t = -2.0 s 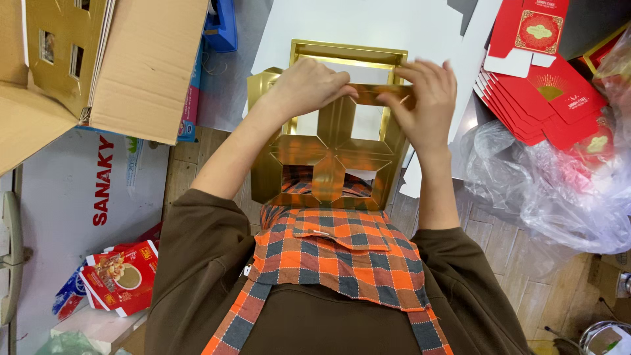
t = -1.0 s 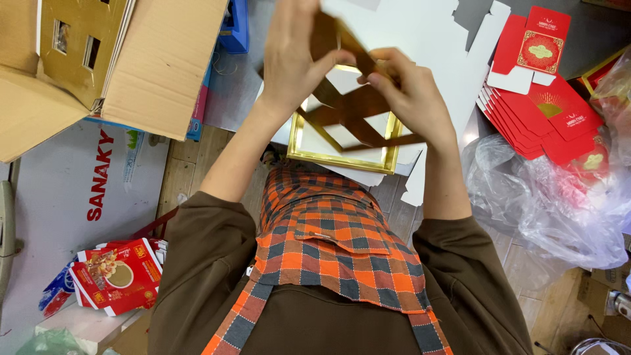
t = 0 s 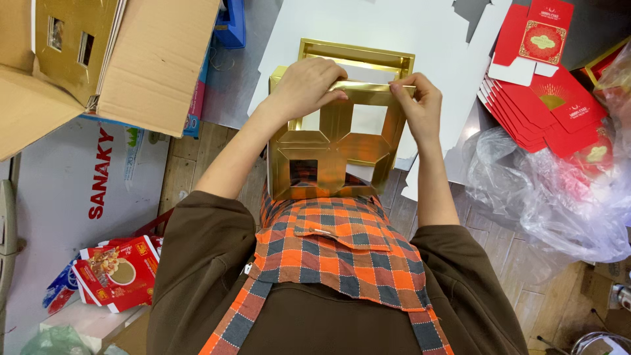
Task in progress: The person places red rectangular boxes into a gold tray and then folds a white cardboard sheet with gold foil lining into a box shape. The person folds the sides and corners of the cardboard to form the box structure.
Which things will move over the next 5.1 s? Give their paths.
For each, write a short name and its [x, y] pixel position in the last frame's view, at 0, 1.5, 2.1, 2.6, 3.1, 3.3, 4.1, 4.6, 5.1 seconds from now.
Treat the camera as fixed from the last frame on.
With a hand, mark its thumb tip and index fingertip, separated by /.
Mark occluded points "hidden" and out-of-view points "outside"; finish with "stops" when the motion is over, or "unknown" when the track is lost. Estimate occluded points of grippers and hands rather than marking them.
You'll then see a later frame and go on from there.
gold foil cardboard insert with four compartments: [333, 146] [325, 110] [328, 126] [353, 133] [336, 89] [332, 81] [338, 103] [332, 122] [352, 77]
left hand: [347, 97]/[341, 78] [321, 34]/[310, 25] [350, 87]/[351, 65] [327, 82]/[335, 73] [361, 74]/[362, 47] [371, 92]/[366, 55] [376, 107]/[372, 87] [358, 63]/[357, 58] [374, 71]/[345, 37]
right hand: [391, 84]/[394, 88] [377, 88]/[380, 90] [377, 92]/[388, 90] [386, 96]/[391, 83] [375, 62]/[375, 65] [386, 56]/[379, 60] [395, 71]/[399, 57] [385, 87]/[387, 69] [408, 85]/[416, 71]

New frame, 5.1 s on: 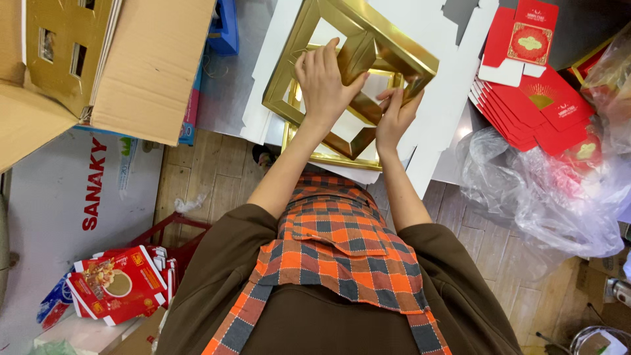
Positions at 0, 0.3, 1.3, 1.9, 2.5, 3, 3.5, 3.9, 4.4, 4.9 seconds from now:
gold foil cardboard insert with four compartments: [345, 82] [346, 81] [343, 83] [342, 86] [327, 100] [332, 126] [327, 135] [341, 98] [331, 98] [327, 123]
left hand: [367, 76]/[337, 43] [368, 79]/[346, 56] [364, 82]/[340, 52] [368, 90]/[362, 59] [356, 102]/[354, 104] [374, 117]/[370, 88] [348, 79]/[344, 82] [369, 87]/[343, 55] [344, 80]/[336, 71] [358, 118]/[357, 121]
right hand: [401, 89]/[409, 75] [393, 102]/[402, 89] [392, 103]/[399, 90] [400, 123]/[372, 84] [381, 79]/[404, 54] [384, 91]/[387, 81] [373, 101]/[375, 89] [400, 91]/[400, 82] [381, 102]/[386, 94] [373, 84]/[391, 63]

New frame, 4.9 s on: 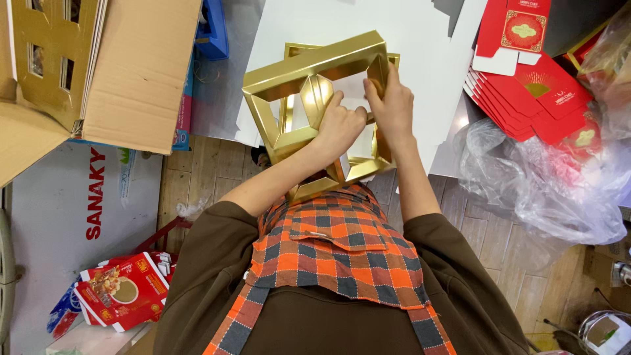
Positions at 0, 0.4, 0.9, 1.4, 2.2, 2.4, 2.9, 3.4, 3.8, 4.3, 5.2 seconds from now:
gold foil cardboard insert with four compartments: [323, 122] [323, 128] [324, 131] [323, 138] [336, 87] [326, 86] [311, 87] [323, 133] [330, 130] [353, 112] [335, 102]
left hand: [354, 116]/[354, 118] [350, 125]/[353, 124] [357, 127]/[355, 117] [342, 79]/[339, 77] [358, 95]/[327, 65] [345, 86]/[326, 67] [338, 82]/[341, 79] [358, 144]/[356, 125] [355, 138]/[359, 127] [321, 171]/[314, 107] [306, 148]/[308, 128]
right hand: [367, 81]/[385, 59] [358, 91]/[377, 77] [374, 86]/[372, 87] [369, 91]/[367, 91] [393, 99]/[394, 88] [384, 105]/[387, 91] [401, 101]/[454, 71] [384, 98]/[388, 78] [384, 101]/[388, 88] [403, 89]/[408, 77] [377, 89]/[395, 68]

